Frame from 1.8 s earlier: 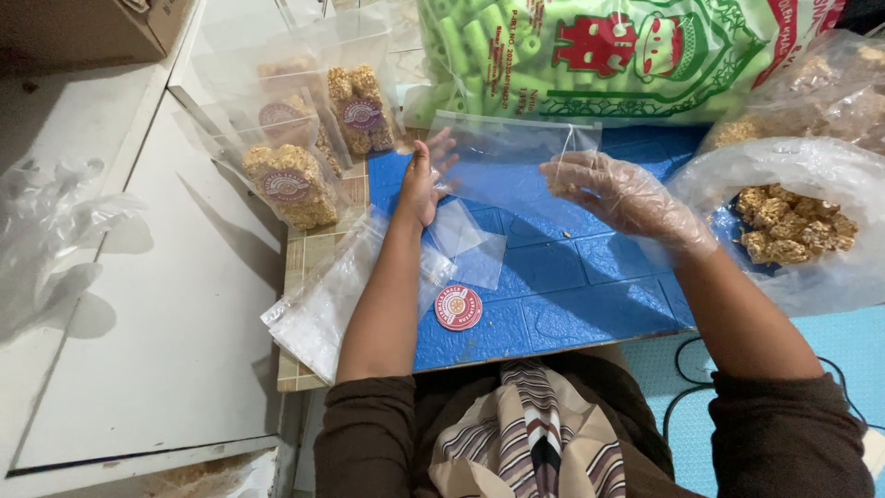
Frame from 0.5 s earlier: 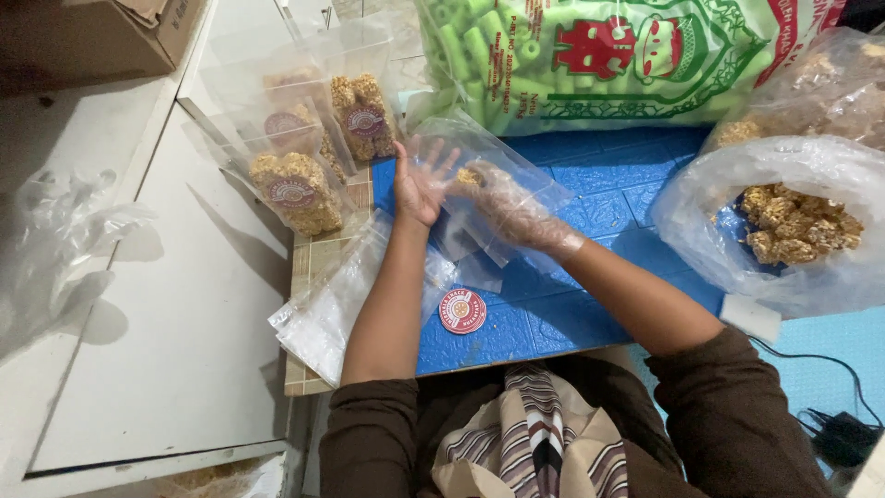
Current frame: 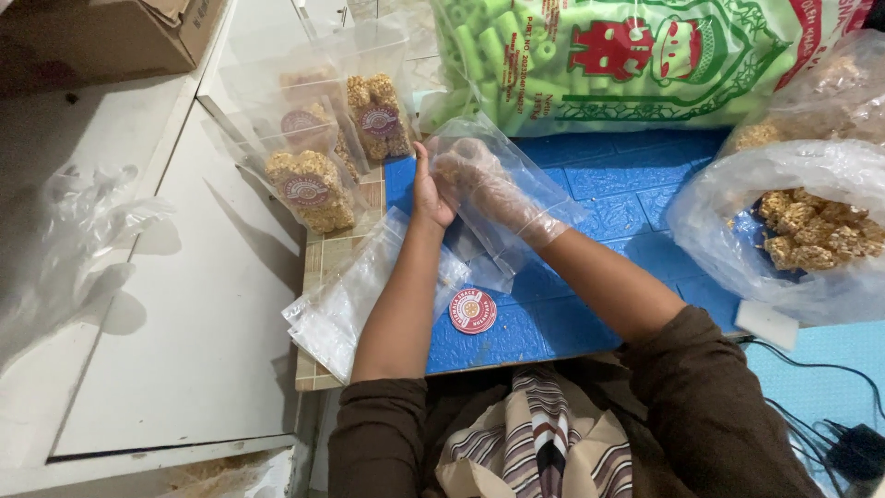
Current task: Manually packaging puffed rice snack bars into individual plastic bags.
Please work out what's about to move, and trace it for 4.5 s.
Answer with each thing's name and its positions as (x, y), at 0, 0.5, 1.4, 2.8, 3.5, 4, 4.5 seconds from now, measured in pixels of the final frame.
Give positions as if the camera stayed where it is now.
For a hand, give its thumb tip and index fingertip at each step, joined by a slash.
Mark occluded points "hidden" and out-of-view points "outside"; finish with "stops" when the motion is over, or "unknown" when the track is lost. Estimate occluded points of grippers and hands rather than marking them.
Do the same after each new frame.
left hand: (412, 145)/(441, 144) (406, 143)/(446, 145) (400, 149)/(431, 146) (407, 152)/(429, 144) (407, 146)/(429, 144) (406, 148)/(427, 146) (396, 156)/(419, 146)
right hand: (446, 175)/(442, 152) (444, 174)/(439, 160) (433, 187)/(437, 142) (772, 249)/(775, 244) (790, 199)/(787, 208) (788, 194)/(795, 202) (770, 228)/(768, 206)

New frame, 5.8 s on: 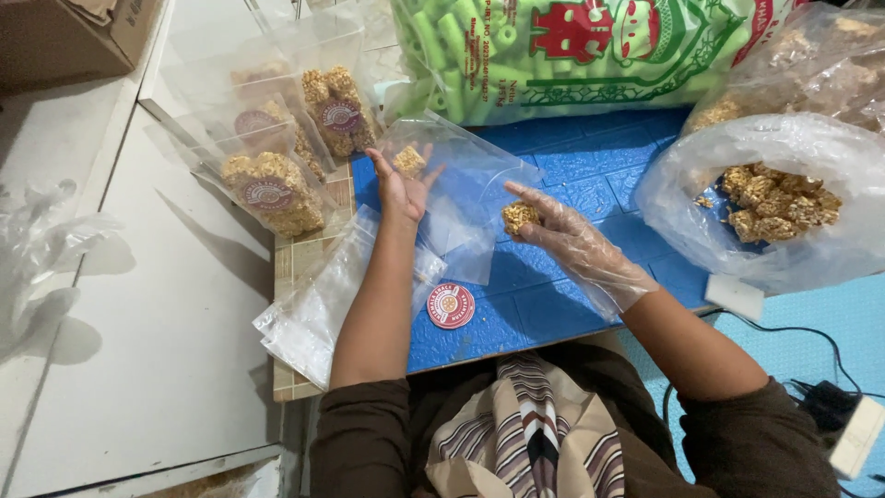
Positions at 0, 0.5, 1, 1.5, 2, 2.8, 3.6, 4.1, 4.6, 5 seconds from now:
puffed rice snack piece: (520, 217) (481, 202) (438, 152) (432, 147) (438, 152) (434, 149) (433, 147) (435, 143) stops
right hand: (522, 233)/(507, 185) (478, 217)/(467, 176) (434, 168)/(442, 134) (435, 157)/(441, 131) (438, 161)/(447, 138) (437, 166)/(441, 142) (446, 189)/(439, 138) (447, 188)/(433, 143) (447, 176)/(424, 145) (450, 178)/(427, 149)

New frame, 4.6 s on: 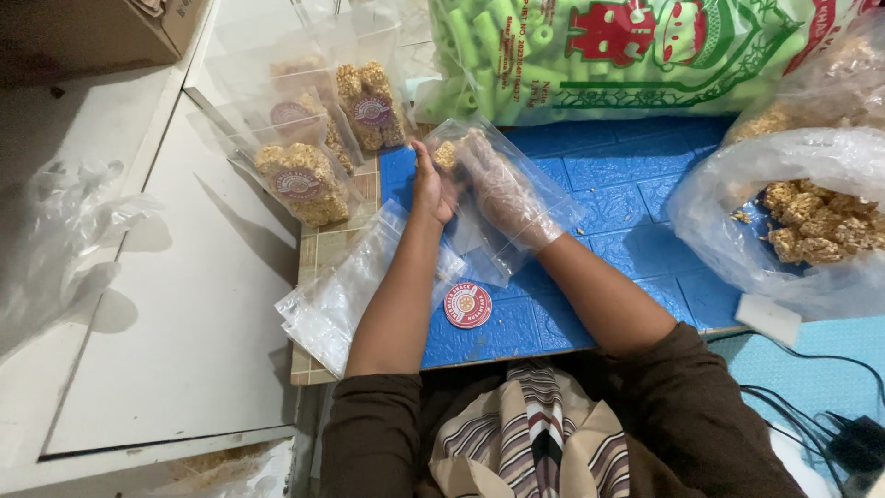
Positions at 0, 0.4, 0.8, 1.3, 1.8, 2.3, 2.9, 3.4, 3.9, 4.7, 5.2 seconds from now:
right hand: (479, 177)/(458, 145) (481, 179)/(460, 149) (478, 187)/(459, 153) (477, 182)/(467, 143) (479, 195)/(457, 151) (476, 206)/(463, 157) (480, 197)/(466, 153) (470, 201)/(451, 175) (466, 199)/(448, 168) (632, 258)/(612, 237) (847, 206)/(845, 201)

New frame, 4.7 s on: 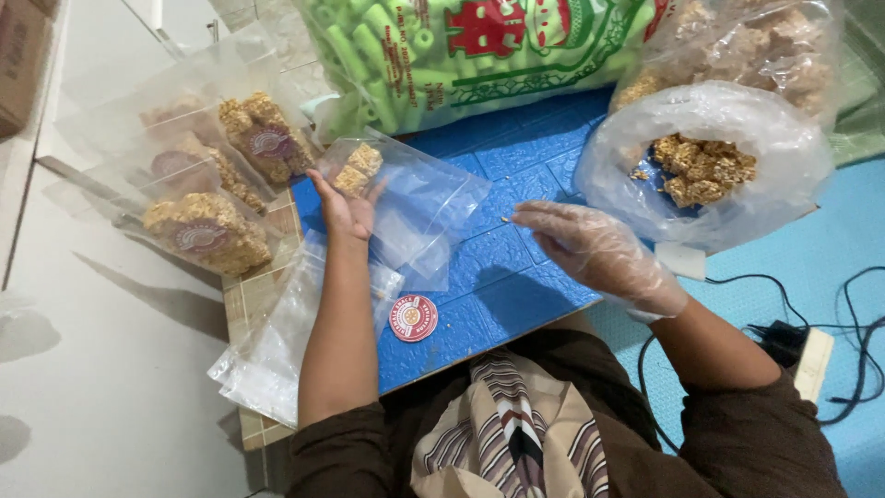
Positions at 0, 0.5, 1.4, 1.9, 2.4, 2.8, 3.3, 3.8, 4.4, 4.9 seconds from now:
puffed rice snack piece: hidden hidden hidden (660, 164) (664, 165) (582, 242) (474, 249) (437, 240) (384, 192) (371, 174)
right hand: (539, 237)/(517, 222) (706, 149)/(702, 145) (665, 164)/(662, 147) (638, 178)/(651, 153) (667, 179)/(666, 147) (591, 256)/(564, 223) (484, 259)/(457, 236) (445, 254)/(418, 231) (383, 204)/(372, 176) (365, 182)/(367, 153)

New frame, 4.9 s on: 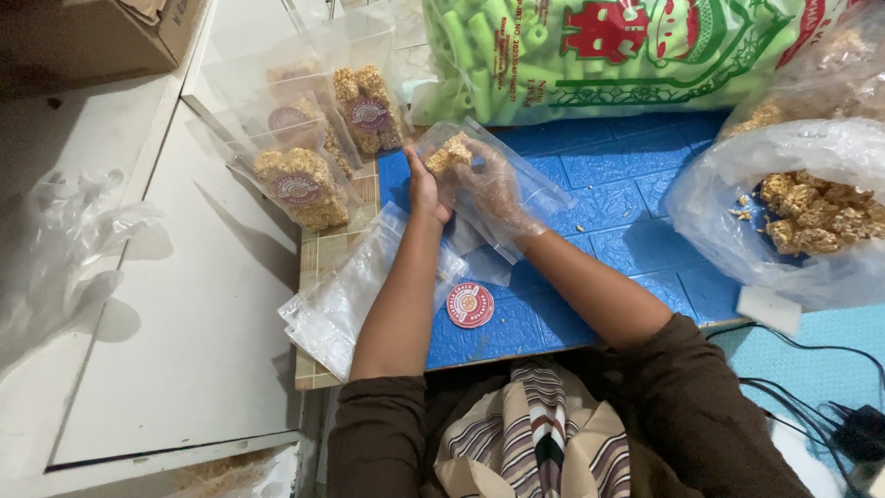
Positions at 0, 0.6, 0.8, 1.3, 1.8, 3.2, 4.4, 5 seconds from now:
clear zip pouch: (492, 185) (491, 190) (494, 190) (496, 194) (497, 196) (487, 194) (488, 203) (493, 196)
puffed rice snack piece: (463, 160) hidden hidden hidden hidden (444, 171) (446, 182) (451, 177)
left hand: (401, 149)/(430, 146) (404, 144)/(433, 144) (406, 145)/(431, 146) (407, 148)/(437, 147) (409, 145)/(451, 152) (426, 143)/(431, 152) (428, 144)/(434, 149) (431, 139)/(440, 144)
right hand: (456, 167)/(464, 140) (440, 179)/(454, 150) (440, 187)/(456, 144) (444, 177)/(453, 142) (441, 168)/(451, 135) (459, 195)/(455, 146) (761, 256)/(746, 238) (839, 172)/(847, 185)

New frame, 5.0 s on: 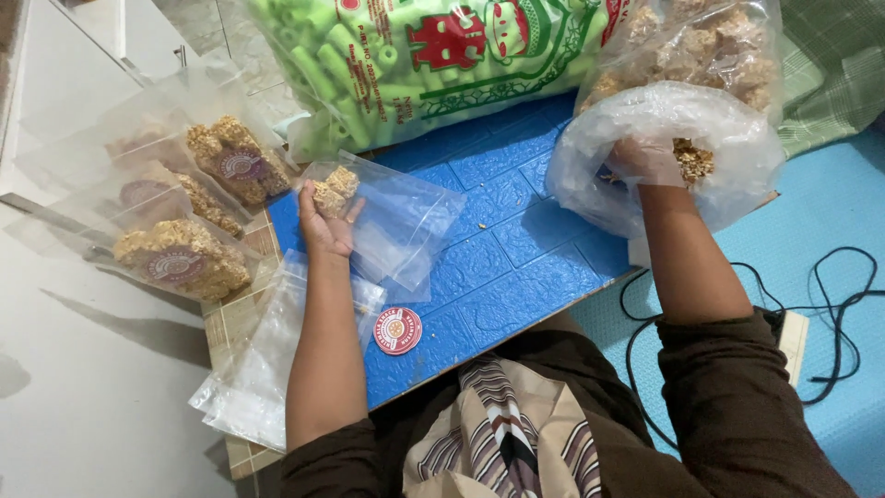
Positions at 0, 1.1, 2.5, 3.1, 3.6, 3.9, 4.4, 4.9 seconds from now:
puffed rice snack piece: hidden (621, 153) (437, 248) (373, 220) (350, 182) stops
left hand: (304, 176)/(318, 177) (303, 177)/(320, 178) (296, 184)/(307, 187) (304, 183)/(307, 194) (304, 182)/(297, 183) (312, 184)/(308, 181) (313, 183)/(314, 184) (314, 182)/(317, 183)
right hand: (655, 124)/(664, 133) (622, 166)/(628, 141) (441, 270)/(425, 224) (370, 235)/(362, 206) (341, 197)/(351, 165) (340, 195)/(351, 165) (340, 197)/(350, 170) (350, 181)/(341, 172)

